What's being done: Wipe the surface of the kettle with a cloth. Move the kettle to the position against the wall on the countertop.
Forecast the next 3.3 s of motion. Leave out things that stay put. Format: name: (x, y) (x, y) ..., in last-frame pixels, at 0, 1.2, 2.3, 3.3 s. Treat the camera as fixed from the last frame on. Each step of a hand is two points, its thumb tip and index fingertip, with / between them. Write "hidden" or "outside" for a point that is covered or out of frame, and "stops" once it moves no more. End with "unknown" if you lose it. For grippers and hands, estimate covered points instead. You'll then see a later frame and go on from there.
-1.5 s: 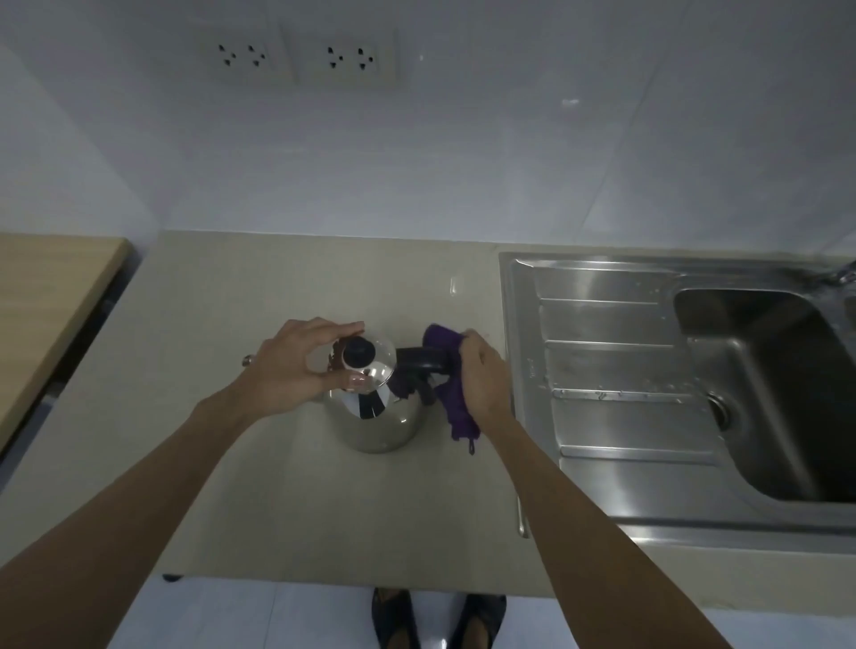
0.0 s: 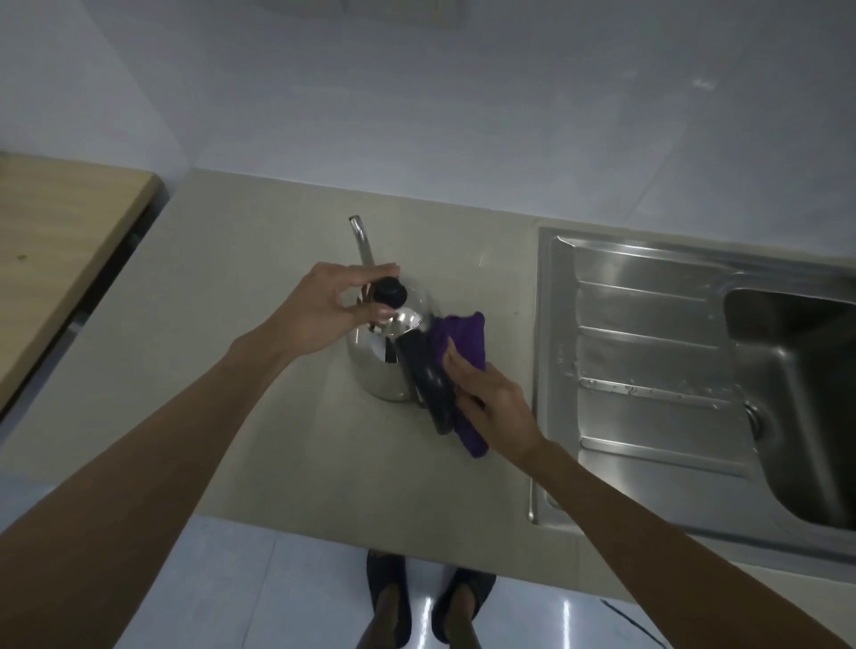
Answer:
stainless steel gooseneck kettle: (392, 343) (400, 329) (397, 325) (440, 215)
purple cloth: (461, 372) (610, 429) (611, 419) (611, 419)
left hand: (390, 316)/(397, 271) (414, 362)/(405, 379) (406, 373)/(390, 365) (381, 203)/(395, 187)
right hand: (464, 391)/(450, 347) (599, 423)/(599, 393) (484, 299)/(465, 304) (488, 210)/(470, 226)

